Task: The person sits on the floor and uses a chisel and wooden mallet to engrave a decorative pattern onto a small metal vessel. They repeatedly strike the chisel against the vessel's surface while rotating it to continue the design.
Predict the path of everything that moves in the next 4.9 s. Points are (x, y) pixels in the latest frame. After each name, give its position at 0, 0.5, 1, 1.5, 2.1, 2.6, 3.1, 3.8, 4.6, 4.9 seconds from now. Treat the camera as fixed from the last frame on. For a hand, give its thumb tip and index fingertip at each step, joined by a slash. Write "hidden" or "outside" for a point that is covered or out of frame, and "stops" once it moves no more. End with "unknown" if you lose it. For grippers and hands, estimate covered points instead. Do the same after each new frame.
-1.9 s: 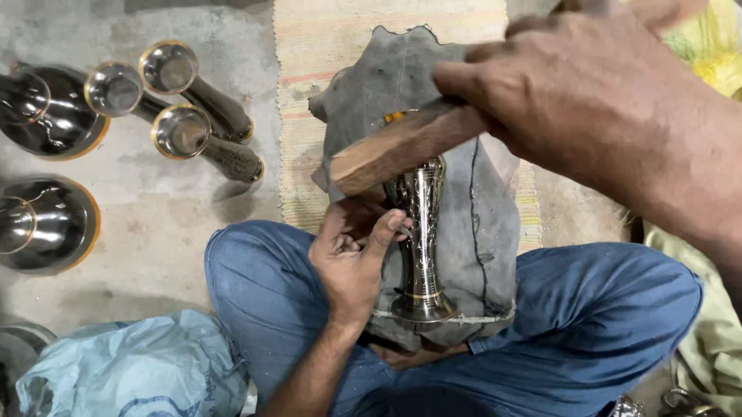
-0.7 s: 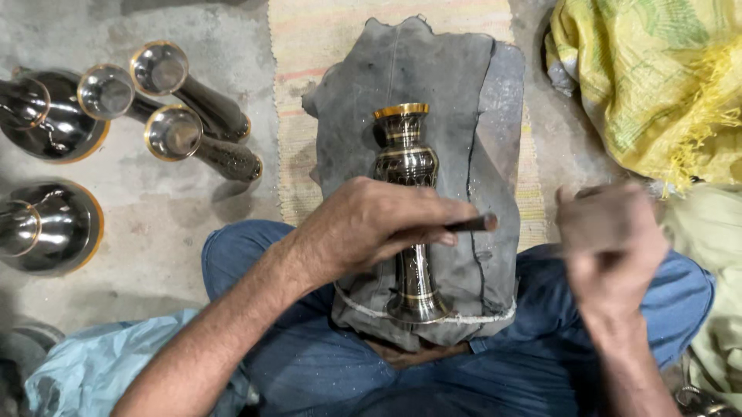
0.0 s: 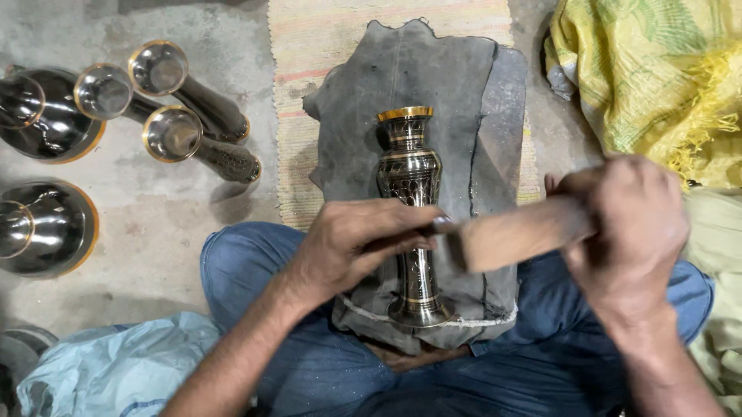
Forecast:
wooden block mallet: (551, 226) (451, 142) (444, 147) (509, 152) (582, 235) (603, 271) (403, 122) (483, 164) (511, 132) (530, 144)
small metal chisel: (423, 231) (349, 233) (336, 233) (379, 225) (439, 245) (461, 277) (348, 222) (389, 209) (383, 208) (398, 204)
engraved dark metal vase with gold rim: (414, 214) (414, 214) (414, 214) (414, 214) (414, 214) (414, 214) (398, 217) (406, 222) stops
left hand: (421, 244)/(436, 218) (372, 244)/(365, 218) (363, 240)/(355, 221) (397, 242)/(395, 208) (429, 266)/(451, 235) (415, 281)/(475, 256) (366, 227)/(354, 203) (409, 210)/(385, 183) (412, 218)/(394, 189) (431, 216)/(415, 193)
right hand: (571, 210)/(578, 188) (489, 171)/(490, 127) (465, 158)/(454, 112) (514, 142)/(527, 119) (558, 223)/(589, 198) (577, 211)/(611, 207) (390, 189)/(424, 95) (493, 184)/(499, 138) (548, 121)/(544, 89) (541, 150)/(565, 119)

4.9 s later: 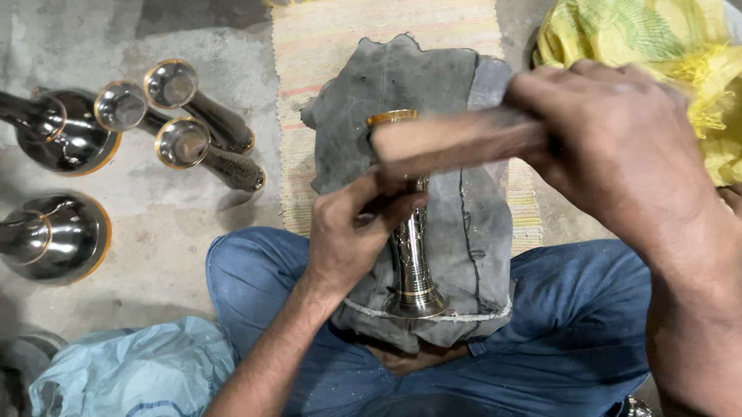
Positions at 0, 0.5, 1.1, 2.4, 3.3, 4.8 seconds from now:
wooden block mallet: (499, 133) (539, 130) (547, 182) (504, 151) (429, 117) (411, 116)
small metal chisel: (392, 195) (431, 185) (429, 196) (394, 193) (362, 194) (376, 193)
left hand: (421, 203)/(406, 184) (434, 211)/(433, 172) (423, 219)/(439, 184) (395, 214)/(400, 182) (381, 205)/(378, 193) (390, 201)/(366, 171)
right hand: (509, 138)/(524, 110) (525, 166)/(538, 162) (535, 185)/(556, 156) (502, 148)/(516, 115) (443, 115)/(448, 92) (400, 177)/(406, 106)

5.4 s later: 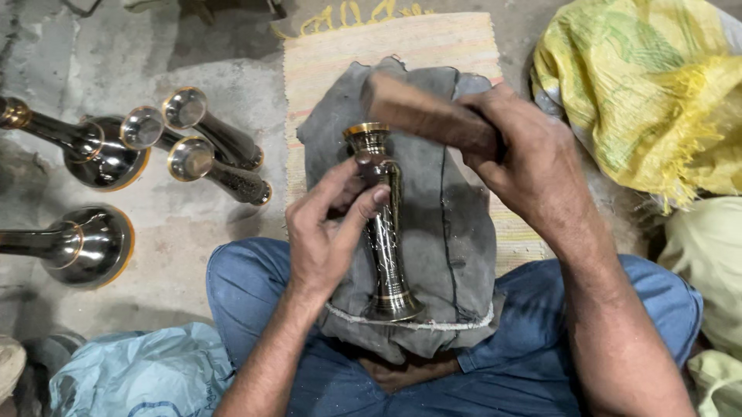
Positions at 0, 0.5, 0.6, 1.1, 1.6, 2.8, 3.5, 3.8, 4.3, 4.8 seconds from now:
wooden block mallet: (446, 120) (500, 151) (514, 162) (519, 171) (449, 161) (428, 126) (492, 204) (543, 219) (468, 270) (398, 321)
small metal chisel: (366, 174) (402, 188) (401, 186) (401, 193) (363, 191) (349, 187) (406, 197) (418, 215) (310, 181) (304, 220)
left hand: (381, 195)/(366, 157) (400, 210)/(411, 171) (400, 209)/(410, 169) (399, 214)/(409, 179) (364, 203)/(357, 168) (360, 204)/(344, 178) (404, 219)/(415, 185) (401, 227)/(422, 205) (322, 201)/(317, 173) (314, 223)/(303, 204)
right hand: (462, 148)/(464, 103) (491, 184)/(514, 141) (493, 190)/(527, 176) (499, 199)/(533, 186) (474, 178)/(487, 154) (448, 142)/(462, 113) (499, 202)/(512, 192) (505, 200)/(525, 202) (469, 270)/(469, 243) (420, 327)/(412, 283)

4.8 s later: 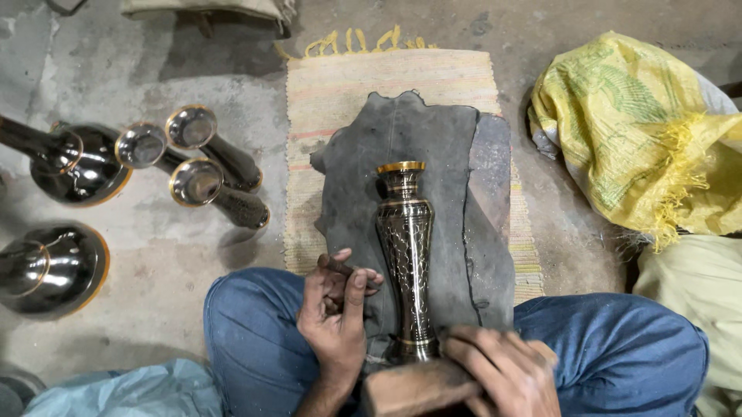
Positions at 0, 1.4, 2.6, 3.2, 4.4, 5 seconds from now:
wooden block mallet: (441, 382) (467, 379) (552, 162) (556, 178) (583, 212) (554, 209)
small metal chisel: (345, 272) (408, 195) (458, 191) (480, 191) (497, 225) (441, 180)
left hand: (357, 276)/(343, 253) (426, 215)/(406, 182) (466, 209)/(453, 170) (480, 216)/(481, 179) (482, 242)/(507, 217) (446, 203)/(434, 160)
right hand: (462, 388)/(457, 341) (482, 394)/(467, 342) (561, 179)/(585, 150) (550, 215)/(569, 189) (532, 209)/(561, 211) (537, 206)/(555, 194)

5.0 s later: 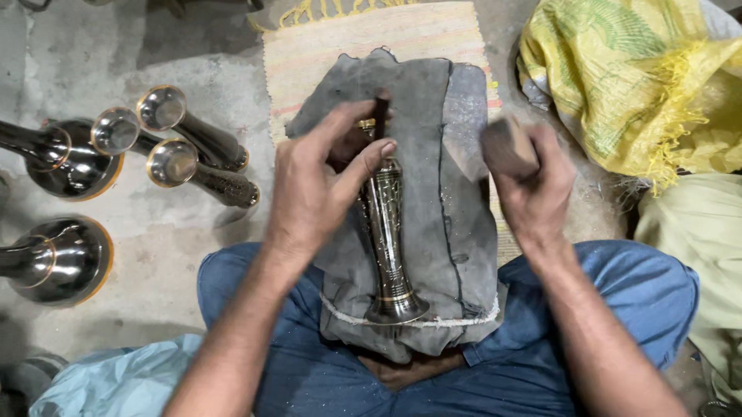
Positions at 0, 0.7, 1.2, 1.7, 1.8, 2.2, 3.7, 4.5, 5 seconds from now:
wooden block mallet: (512, 151) (460, 64) (453, 87) (478, 70) (486, 101) (502, 117) (511, 46) (340, 82) (425, 57)
small metal chisel: (380, 125) (358, 133) (354, 156) (390, 137) (399, 144) (406, 142) (368, 138) (323, 173) (361, 132)
left hand: (388, 149)/(371, 105) (374, 160)/(354, 120) (374, 165)/(352, 163) (395, 165)/(381, 126) (403, 166)/(397, 133) (408, 171)/(405, 131) (369, 165)/(358, 123) (345, 172)/(319, 170) (376, 158)/(356, 125)
right hand: (496, 149)/(512, 134) (468, 68)/(477, 38) (469, 78)/(472, 52) (482, 101)/(508, 62) (493, 122)/(512, 85) (499, 150)/(522, 131) (482, 102)/(497, 73) (379, 52)/(367, 35) (450, 58)/(462, 33)

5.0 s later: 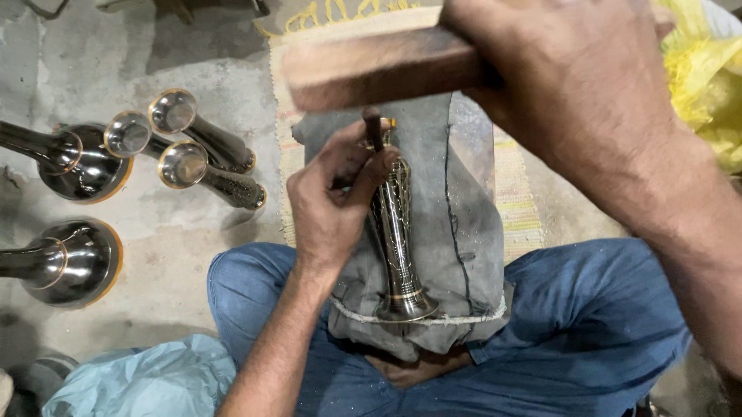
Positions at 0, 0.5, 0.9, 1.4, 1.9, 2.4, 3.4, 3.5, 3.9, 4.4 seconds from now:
wooden block mallet: (441, 60) (505, 105) (502, 128) (471, 84) (423, 53) (429, 66) (381, 128) (381, 131) (415, 115) (489, 143)
small metal chisel: (374, 133) (412, 139) (411, 152) (380, 145) (364, 150) (305, 174) (306, 214) (332, 226) (375, 193) (377, 221)
left hand: (389, 158)/(370, 126) (415, 164)/(414, 122) (411, 172)/(412, 128) (389, 166)/(371, 131) (378, 169)/(357, 145) (321, 171)/(302, 160) (324, 204)/(302, 195) (358, 206)/(335, 191) (393, 202)/(368, 177) (398, 206)/(375, 195)
right hand: (465, 61)/(477, 37) (510, 116)/(531, 91) (511, 139)/(536, 124) (482, 92)/(502, 60) (464, 78)/(468, 56) (435, 112)/(458, 68) (371, 186)/(383, 115) (372, 185)/(384, 111) (430, 151)/(436, 94) (488, 133)/(494, 105)

